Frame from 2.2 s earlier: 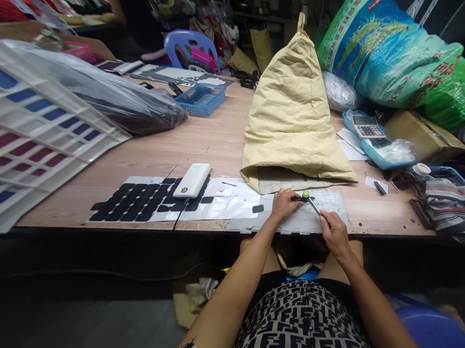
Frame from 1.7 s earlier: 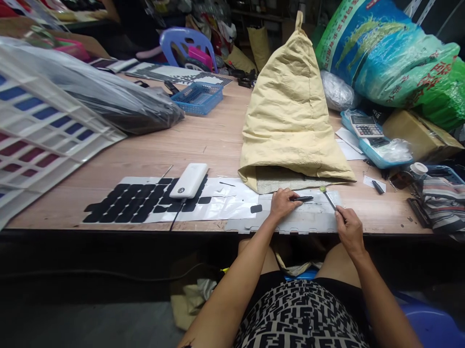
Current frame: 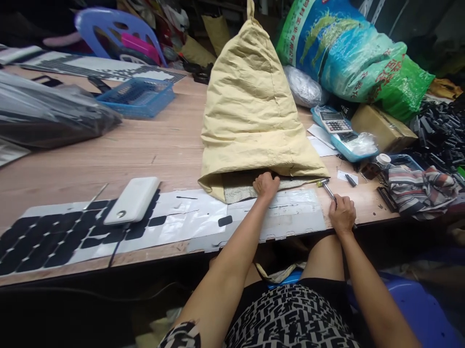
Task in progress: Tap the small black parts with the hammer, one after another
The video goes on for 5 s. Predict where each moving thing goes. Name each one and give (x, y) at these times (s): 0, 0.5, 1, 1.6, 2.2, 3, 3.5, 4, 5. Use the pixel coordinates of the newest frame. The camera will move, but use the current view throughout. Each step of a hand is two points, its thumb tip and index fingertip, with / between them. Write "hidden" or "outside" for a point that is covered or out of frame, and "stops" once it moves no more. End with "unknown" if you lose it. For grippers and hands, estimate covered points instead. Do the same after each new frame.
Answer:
small hammer with yellow tip: (334, 199) (335, 198) (301, 206) (298, 207) (338, 196) (337, 197) (338, 197) (337, 197) (303, 211)
left hand: (277, 177)/(275, 179) (278, 198)/(278, 193) (279, 199)/(279, 194) (280, 199)/(279, 194) (280, 203)/(279, 199) (289, 206)/(286, 205) (289, 177)/(286, 177) (282, 201)/(282, 197) (283, 200)/(282, 196)
right hand: (335, 201)/(334, 196) (335, 200)/(335, 195) (304, 209)/(300, 205) (302, 210)/(298, 206) (337, 199)/(338, 194) (337, 199)/(337, 195) (337, 200)/(337, 195) (337, 200)/(337, 194) (307, 213)/(303, 208)

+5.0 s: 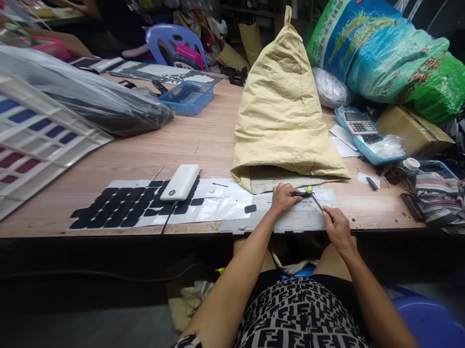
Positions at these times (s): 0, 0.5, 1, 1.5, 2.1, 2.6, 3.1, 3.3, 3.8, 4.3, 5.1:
small hammer with yellow tip: (322, 209) (353, 202) (353, 202) (353, 203) (351, 202) (351, 202) (352, 202) (351, 204) (315, 209) (329, 207) (352, 203)
small black part: (302, 194) (305, 197) (299, 246) hidden hidden hidden hidden hidden hidden hidden hidden
small black part: hidden hidden hidden hidden hidden hidden (304, 196) (304, 196) (297, 194) (304, 194) (302, 230)
pale yellow sack: (283, 116) (283, 116) (283, 116) (284, 117) (285, 98) (284, 112) stops
left hand: (302, 197)/(301, 193) (302, 200)/(301, 196) (295, 253)/(297, 246) (300, 170)/(298, 171) (313, 128)/(310, 127) unknown
right hand: (326, 211)/(322, 207) (354, 204)/(354, 199) (353, 204)/(354, 200) (353, 205)/(353, 200) (352, 206)/(352, 200) (353, 206)/(352, 200) (353, 205)/(353, 199) (351, 206)/(349, 201) (321, 212)/(316, 206) (331, 210)/(327, 205) (353, 206)/(353, 201)

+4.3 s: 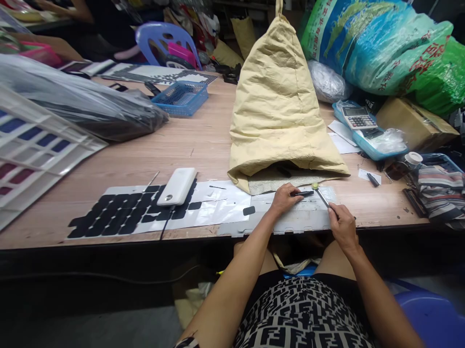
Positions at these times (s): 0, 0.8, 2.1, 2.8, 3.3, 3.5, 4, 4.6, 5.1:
small hammer with yellow tip: (328, 206) (353, 201) (353, 201) (323, 209) (345, 203) (356, 202) stops
small black part: (303, 193) (302, 231) hidden hidden hidden hidden hidden hidden hidden
small black part: hidden hidden (304, 194) (301, 194) (304, 194) (305, 196) (300, 241) hidden hidden
left hand: (302, 197)/(301, 195) (301, 235)/(302, 228) (305, 198)/(306, 192) (304, 197)/(306, 194) (304, 197)/(306, 194) (304, 199)/(306, 195) (297, 244)/(301, 238) (290, 173)/(290, 167) (300, 193)/(303, 188)
right hand: (330, 209)/(327, 203) (354, 204)/(353, 198) (354, 204)/(353, 199) (326, 212)/(320, 206) (346, 206)/(343, 201) (356, 204)/(355, 199) stops

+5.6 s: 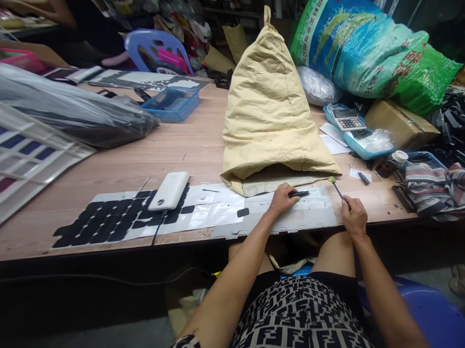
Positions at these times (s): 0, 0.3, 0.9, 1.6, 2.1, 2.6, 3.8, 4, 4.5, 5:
small hammer with yellow tip: (344, 199) (317, 202) (316, 204) (355, 201) (358, 205) stops
small black part: (299, 193) (297, 192) (297, 193) (296, 253) hidden hidden hidden hidden hidden hidden
glass jar of dark drink: (389, 167) (389, 167) (389, 167) (389, 167) (389, 167) (385, 170) (333, 252) (337, 263) (348, 292) outside
white jar lid: (400, 157) (400, 157) (400, 157) (400, 157) (400, 157) (397, 160) (373, 258) (380, 333) hidden hidden
left hand: (297, 197)/(298, 193) (298, 197)/(297, 190) (298, 197)/(298, 192) (290, 251)/(296, 249) (293, 227)/(289, 232) (289, 222)/(285, 227) (350, 289)/(343, 243) unknown
right hand: (343, 201)/(341, 196) (320, 205)/(315, 200) (321, 207)/(317, 202) (357, 205)/(355, 200) (383, 178)/(391, 170) (391, 160)/(398, 157) (335, 257)/(344, 249) (333, 320)/(349, 298) outside outside

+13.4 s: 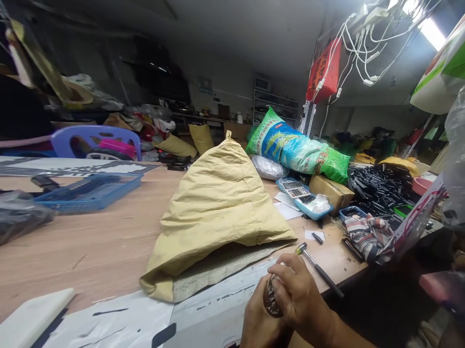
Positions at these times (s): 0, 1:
glass jar of dark drink: (272, 299) (324, 250)
left hand: (297, 294)/(284, 280) (276, 298)/(265, 271)
right hand: (277, 284)/(265, 273) (314, 251)/(326, 239)

